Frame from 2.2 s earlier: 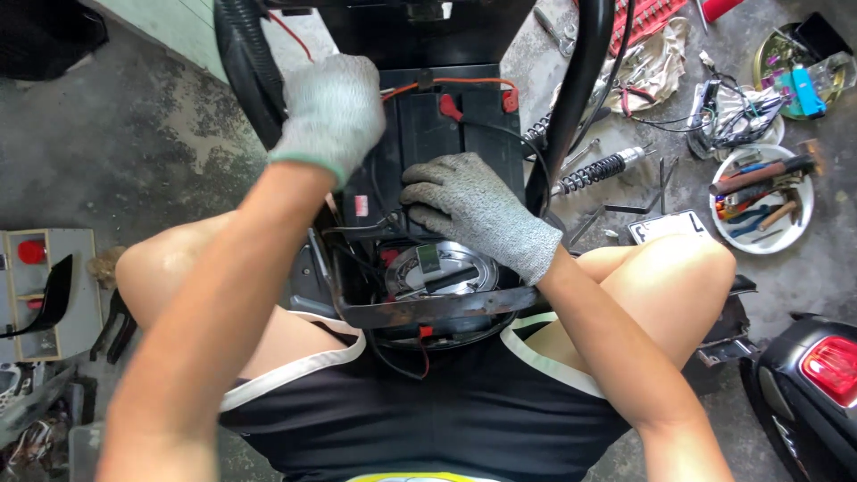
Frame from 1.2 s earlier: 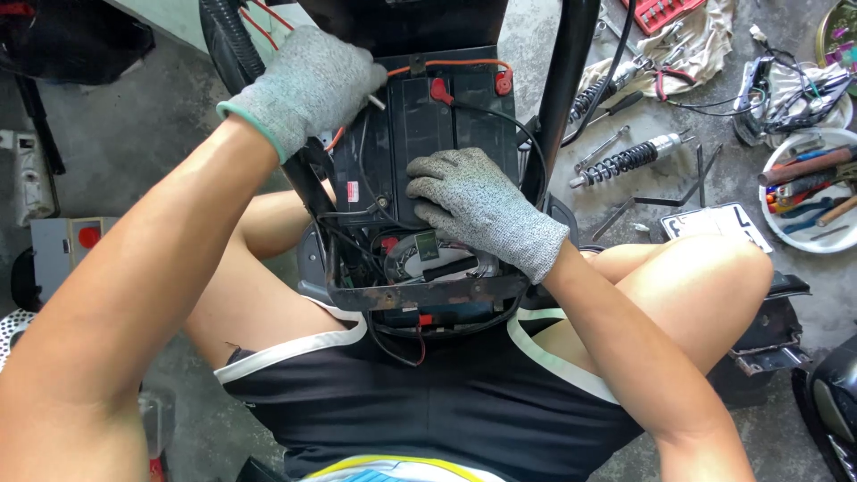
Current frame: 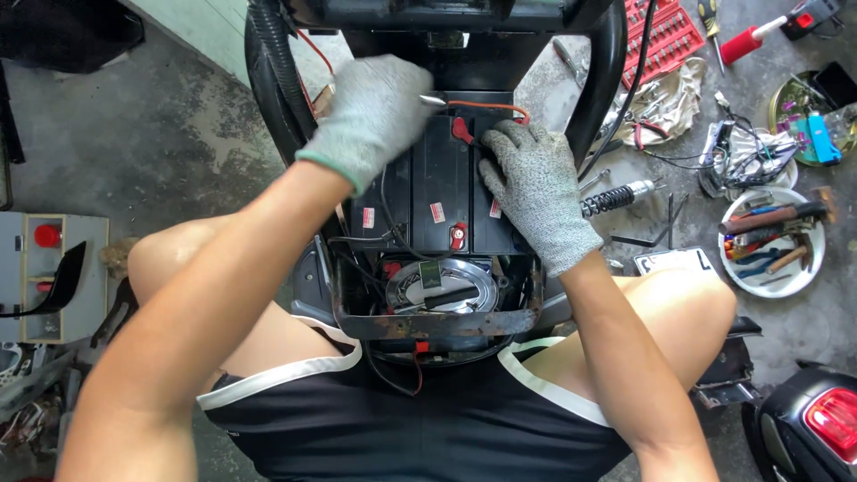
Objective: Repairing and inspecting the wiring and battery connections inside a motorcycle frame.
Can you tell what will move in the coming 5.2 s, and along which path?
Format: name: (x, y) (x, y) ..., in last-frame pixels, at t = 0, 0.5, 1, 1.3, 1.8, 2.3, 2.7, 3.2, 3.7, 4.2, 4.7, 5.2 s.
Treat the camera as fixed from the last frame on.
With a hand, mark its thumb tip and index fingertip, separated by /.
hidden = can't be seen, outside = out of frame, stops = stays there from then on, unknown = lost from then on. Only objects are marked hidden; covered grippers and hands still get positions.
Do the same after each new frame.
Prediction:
small silver metal wrench: (431, 100) (466, 125) (455, 107) (455, 98) (506, 131) (517, 118) (520, 128) (516, 122) (527, 118) (507, 121) (527, 117) (508, 79)
left hand: (433, 113)/(413, 109) (455, 130)/(442, 123) (461, 122)/(453, 110) (456, 110)/(443, 95) (515, 133)/(518, 112) (516, 138)/(520, 109) (515, 138)/(510, 117) (512, 140)/(527, 117) (504, 138)/(527, 112) (512, 138)/(527, 112) (508, 119)/(538, 108) (516, 100)/(506, 85)
right hand: (482, 165)/(488, 137) (540, 131)/(545, 114) (615, 130)/(619, 117) (604, 136)/(608, 122) (597, 139)/(603, 126) (595, 146)/(601, 129) (598, 145)/(602, 129) (594, 148)/(599, 132) (587, 152)/(592, 136) (584, 154)/(588, 138) (584, 154)/(588, 138) (593, 161)/(598, 145)

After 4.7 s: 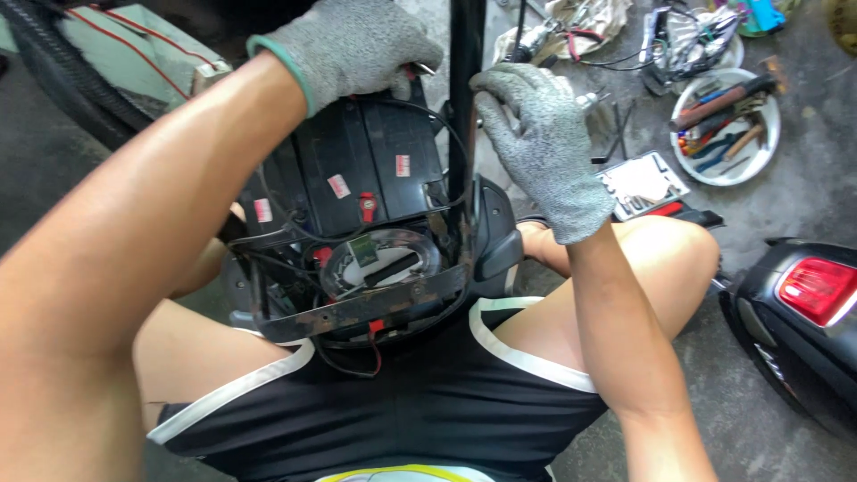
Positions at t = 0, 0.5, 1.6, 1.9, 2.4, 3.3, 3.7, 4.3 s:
small silver metal wrench: (423, 68) (386, 31) (372, 28) (394, 41) (397, 51) (403, 71) (420, 57) (400, 74)
left hand: (402, 77)/(432, 55) (401, 53)/(387, 39) (404, 50)/(387, 36) (403, 60)/(398, 43) (404, 34)/(399, 39) (400, 83)/(413, 58) (407, 72)/(422, 52) (403, 78)/(409, 59)
right hand: (479, 100)/(479, 80) (488, 107)/(490, 87) (498, 87)/(498, 71) (485, 81)/(483, 66) (488, 74)/(487, 62) (474, 82)/(471, 66) (471, 83)/(467, 63) (472, 90)/(468, 66)

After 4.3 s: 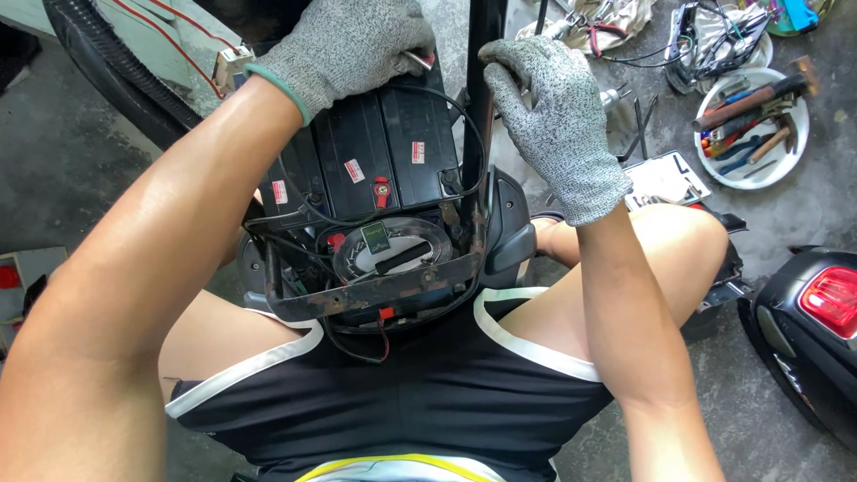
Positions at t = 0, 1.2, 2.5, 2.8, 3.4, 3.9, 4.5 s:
small silver metal wrench: (416, 59) (414, 44) (409, 48) (414, 40) (410, 44) (417, 44) (416, 53)
left hand: (419, 63)/(426, 43) (397, 49)/(403, 37) (367, 52)/(397, 36) (372, 47)/(403, 32) (368, 51)/(403, 35) (389, 46)/(421, 34) (415, 69)/(419, 51)
right hand: (492, 77)/(488, 52) (472, 120)/(503, 29) (481, 120)/(501, 70) (476, 126)/(498, 81) (478, 117)/(498, 69) stops

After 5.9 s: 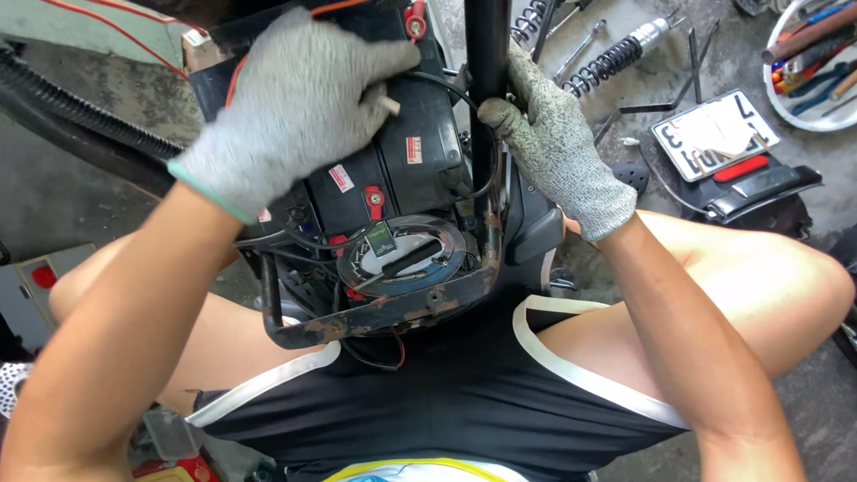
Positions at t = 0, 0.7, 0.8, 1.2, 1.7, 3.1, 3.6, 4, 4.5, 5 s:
small silver metal wrench: (387, 104) (431, 208) (430, 204) (447, 184) (447, 183) hidden hidden (326, 162) (138, 345) (278, 268)
left hand: (387, 101)/(410, 55) (431, 224)/(444, 160) (429, 225)/(439, 167) (433, 184)/(452, 159) (437, 192)/(455, 163) (446, 219)/(438, 217) (463, 214)/(444, 196) (310, 161)/(310, 155) (175, 316)/(162, 293) (283, 265)/(262, 244)
right hand: (474, 106)/(493, 37) (473, 107)/(483, 67) (475, 107)/(486, 64) (482, 115)/(485, 68) (492, 127)/(492, 85) (549, 151)/(536, 146) (460, 109)/(459, 87) (454, 170)/(455, 128) (390, 190)/(391, 168) (300, 241)/(288, 213)

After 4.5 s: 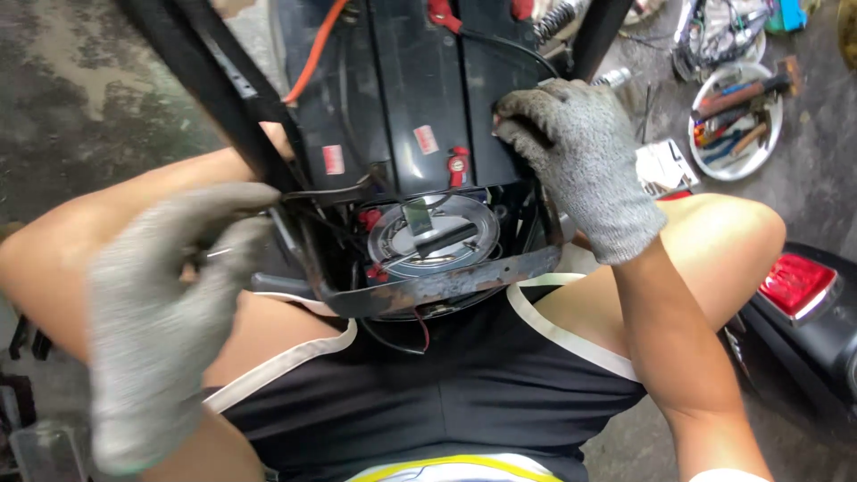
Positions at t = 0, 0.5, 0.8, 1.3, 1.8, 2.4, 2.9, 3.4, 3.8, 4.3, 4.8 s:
small silver metal wrench: (218, 252) (355, 204) (348, 198) hidden hidden (322, 135) (274, 163) (279, 116) outside (379, 9) (361, 33)
left hand: (272, 221)/(260, 190) (359, 203)/(346, 172) (354, 193)/(344, 171) (338, 169)/(338, 100) (339, 86)/(341, 56) (311, 162)/(319, 118) (280, 209)/(274, 161) (280, 151)/(268, 118) (342, 20)/outside (354, 17)/outside (338, 12)/(357, 10)
right hand: (502, 133)/(507, 111) (392, 174)/(383, 142) (404, 128)/(396, 89) (435, 41)/outside (571, 80)/(557, 32) (475, 192)/(454, 158) (403, 217)/(397, 159) (385, 201)/(393, 169) (424, 42)/outside (411, 42)/outside (394, 79)/(406, 49)

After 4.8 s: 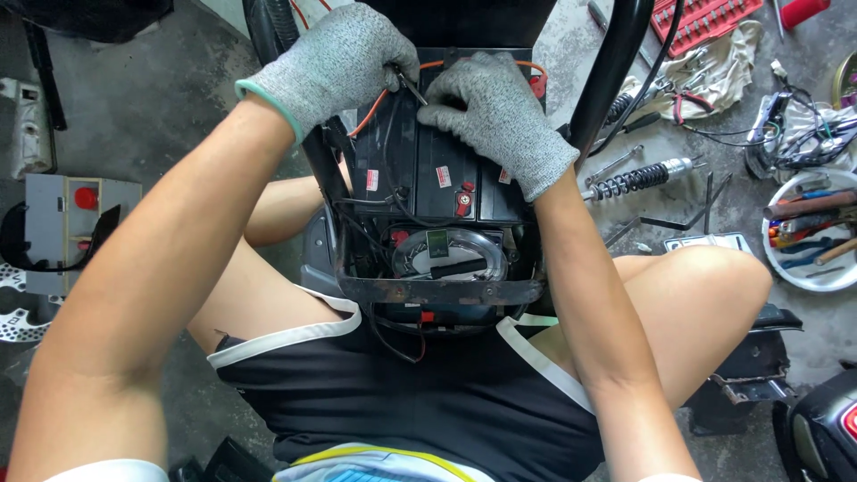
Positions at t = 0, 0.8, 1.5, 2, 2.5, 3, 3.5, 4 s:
small silver metal wrench: (410, 87) (428, 75) (421, 62) (417, 53) (419, 86) (411, 74) (392, 94) (379, 205)
left hand: (395, 71)/(409, 71) (430, 83)/(404, 75) (409, 68)/(392, 70) (399, 74)/(390, 57) (392, 77)/(402, 68) (410, 82)/(408, 68) (384, 119)/(375, 113) (355, 209)/(369, 190)
right hand: (422, 119)/(438, 100) (442, 73)/(448, 60) (503, 33)/(497, 18) (501, 48)/(495, 29) (476, 61)/(471, 41) (468, 69)/(464, 52) (441, 149)/(435, 129) (401, 204)/(398, 186)

